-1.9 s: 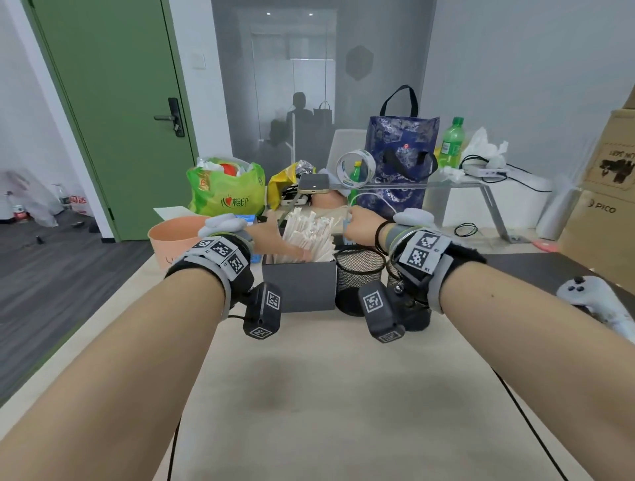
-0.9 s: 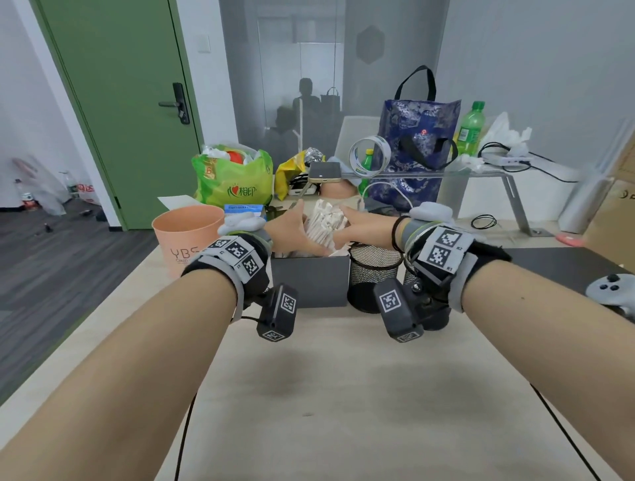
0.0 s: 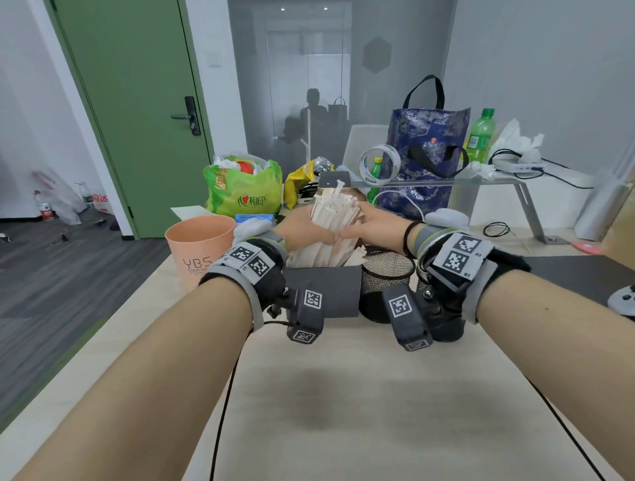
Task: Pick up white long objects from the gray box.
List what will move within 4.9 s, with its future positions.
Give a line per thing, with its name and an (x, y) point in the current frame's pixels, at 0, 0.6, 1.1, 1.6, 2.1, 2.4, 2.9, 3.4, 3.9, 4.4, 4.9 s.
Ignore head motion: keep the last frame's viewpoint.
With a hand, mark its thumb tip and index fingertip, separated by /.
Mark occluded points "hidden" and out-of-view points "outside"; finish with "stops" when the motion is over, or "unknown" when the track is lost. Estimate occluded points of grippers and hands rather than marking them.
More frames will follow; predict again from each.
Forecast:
bundle of white wrapped straws: (331, 224) (329, 236) (328, 239) (333, 238) (343, 239) (333, 224) (326, 230) (321, 232) (330, 237) (316, 229) (298, 221)
left hand: (332, 244)/(335, 230) (354, 248)/(313, 215) (330, 227)/(328, 229) (344, 252)/(323, 233) (335, 268)/(322, 257) (339, 246)/(332, 226) (328, 242)/(327, 227) (322, 242)/(321, 234) (339, 264)/(331, 256) (334, 238)/(301, 243) (315, 215)/(296, 216)
right hand: (340, 238)/(332, 217) (337, 220)/(335, 210) (339, 231)/(339, 216) (349, 238)/(347, 210) (346, 259)/(355, 235) (335, 248)/(345, 205) (337, 247)/(347, 199) (338, 250)/(335, 216) (338, 246)/(336, 238) (340, 250)/(343, 225) (332, 268)/(329, 233)

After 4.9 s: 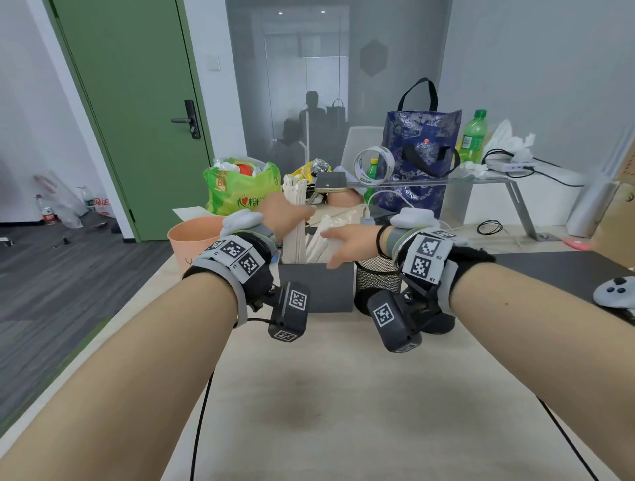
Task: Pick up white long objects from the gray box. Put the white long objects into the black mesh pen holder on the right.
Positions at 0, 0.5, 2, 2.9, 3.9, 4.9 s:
bundle of white wrapped straws: (295, 218) (292, 190) (386, 262) stops
left hand: (312, 213)/(293, 214) (300, 166)/(286, 180) (306, 204)/(312, 209) (313, 229)/(329, 220) (336, 245)/(304, 242) (340, 261)/(327, 254)
right hand: (328, 263)/(325, 230) (329, 254)/(329, 220) (389, 222)/(380, 203) (347, 236)/(349, 220) (347, 250)/(358, 231) (339, 245)/(354, 225)

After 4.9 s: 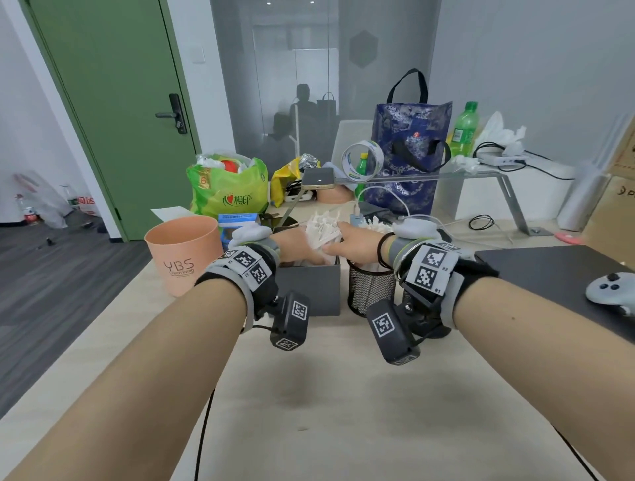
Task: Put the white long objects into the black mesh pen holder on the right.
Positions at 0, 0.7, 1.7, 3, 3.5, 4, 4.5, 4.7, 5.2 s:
bundle of white wrapped straws: (322, 235) (309, 226) (303, 228) (281, 219) (274, 213) (260, 207) (292, 180) (331, 184) (360, 215)
left hand: (327, 262)/(314, 254) (318, 244)/(301, 243) (318, 225)/(298, 226) (303, 202)/(288, 214) (290, 190)/(285, 203) (271, 180)/(271, 196) (300, 145)/(295, 165) (347, 147)/(341, 162) (379, 194)/(369, 198)
right hand: (325, 246)/(341, 224) (315, 241)/(326, 219) (332, 248)/(328, 213) (298, 244)/(308, 262) (311, 247)/(305, 219) (305, 254)/(302, 250) (373, 211)/(375, 217) (374, 236)/(399, 226) (368, 233)/(377, 238)

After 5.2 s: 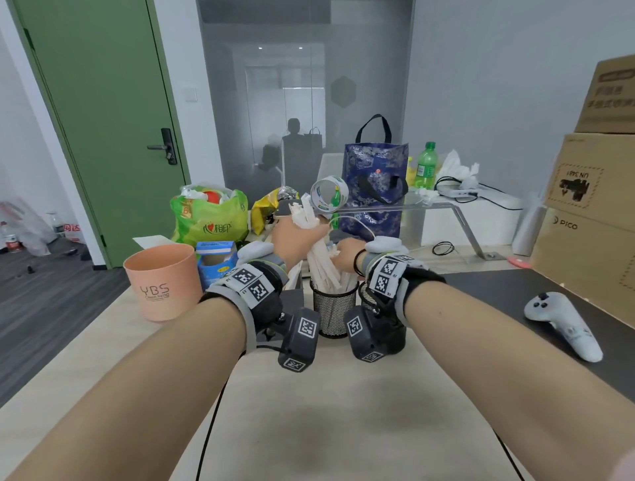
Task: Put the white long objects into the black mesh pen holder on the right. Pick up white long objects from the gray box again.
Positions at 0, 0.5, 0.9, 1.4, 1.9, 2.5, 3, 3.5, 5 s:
black mesh pen holder: (333, 308) (333, 308) (333, 308) (333, 308) (364, 299) (369, 303) stops
black mesh pen holder: (385, 323) (385, 323) (385, 323) (386, 328) (407, 339) (344, 332) (327, 311) stops
bundle of white wrapped straws: (316, 243) (331, 269) (336, 272) (341, 277) (370, 268) stops
bundle of white wrapped straws: (283, 270) (283, 270) (283, 270) (283, 270) (283, 270) (283, 270) (287, 267) (289, 265) (270, 255)
left hand: (332, 225)/(325, 228) (346, 256)/(330, 254) (359, 255)/(347, 255) (328, 252)/(325, 259) (346, 290)/(352, 289) (293, 257)/(284, 245) (281, 285)/(268, 288) (280, 291)/(275, 285) (286, 264)/(265, 266)
right hand: (329, 259)/(336, 263) (339, 272)/(340, 266) (355, 274)/(356, 268) (370, 309)/(386, 266) (388, 335)/(389, 286) (335, 327)/(344, 282) (314, 309)/(332, 267) (316, 307)/(334, 265) (287, 265)/(294, 248)

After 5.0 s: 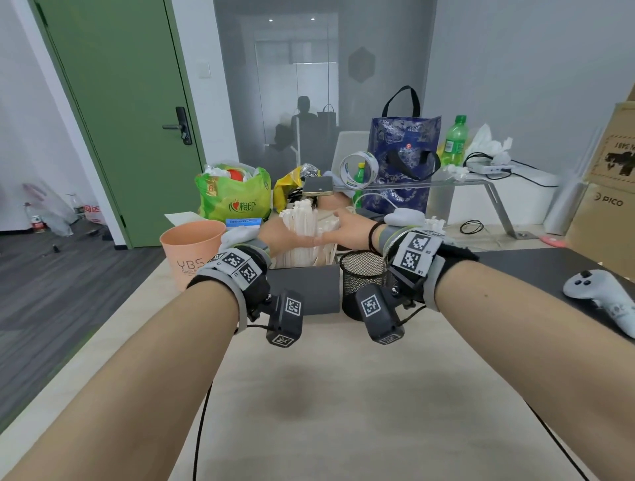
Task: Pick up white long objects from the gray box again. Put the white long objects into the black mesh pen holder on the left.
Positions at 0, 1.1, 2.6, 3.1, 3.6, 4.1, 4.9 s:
bundle of white wrapped straws: (306, 231) (331, 195) (360, 256) (365, 256) stops
bundle of white wrapped straws: hidden hidden (321, 242) (321, 241) (309, 219) (311, 229) (317, 236)
left hand: (321, 240)/(301, 242) (349, 168)/(339, 173) (326, 261)/(303, 258) (332, 269)/(322, 269) (323, 235)/(312, 236) (319, 243)/(308, 245) (327, 261)/(307, 252)
right hand: (324, 241)/(329, 224) (383, 239)/(383, 234) (349, 260)/(368, 234) (360, 255)/(369, 231) stops

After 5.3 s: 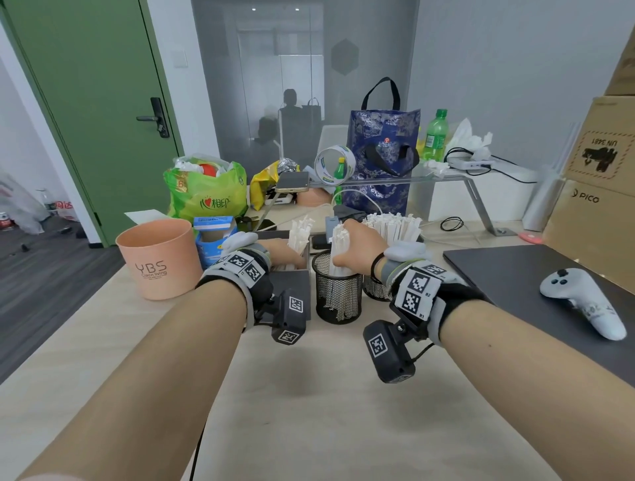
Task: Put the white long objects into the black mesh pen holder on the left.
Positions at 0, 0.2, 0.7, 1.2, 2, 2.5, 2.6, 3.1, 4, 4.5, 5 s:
black mesh pen holder: (337, 288) (337, 288) (337, 288) (337, 288) (337, 288) (337, 288) (337, 288) (337, 288) (344, 299) (400, 300) (401, 302)
bundle of white wrapped straws: (340, 256) (338, 256) (330, 256) (340, 259) (353, 266) (362, 270) (361, 272) (364, 273) (345, 270) (414, 272) (422, 273)
bundle of white wrapped straws: (299, 240) (296, 237) (279, 222) (279, 228) (281, 189) (311, 226) (326, 241) (343, 272) (337, 266) (403, 268) (411, 268)
single white wrapped straw: hidden hidden hidden hidden hidden hidden hidden hidden hidden (350, 310) (356, 325)
left hand: (306, 270)/(294, 261) (303, 262)/(286, 255) (294, 245)/(281, 240) (292, 251)/(271, 247) (299, 180)/(293, 177) (330, 228)/(324, 225) (346, 241)/(333, 246) (376, 239)/(344, 190) (322, 246)/(322, 262) (346, 277)/(349, 285) (347, 325)/(344, 326)
right hand: (335, 258)/(345, 234) (333, 259)/(338, 221) (307, 254)/(329, 234) (328, 249)/(334, 247) (349, 247)/(345, 237) (355, 253)/(348, 248) (355, 251)/(347, 248) (372, 232)/(366, 223) (317, 305)/(340, 229) (398, 307)/(406, 232) (410, 304)/(413, 235)

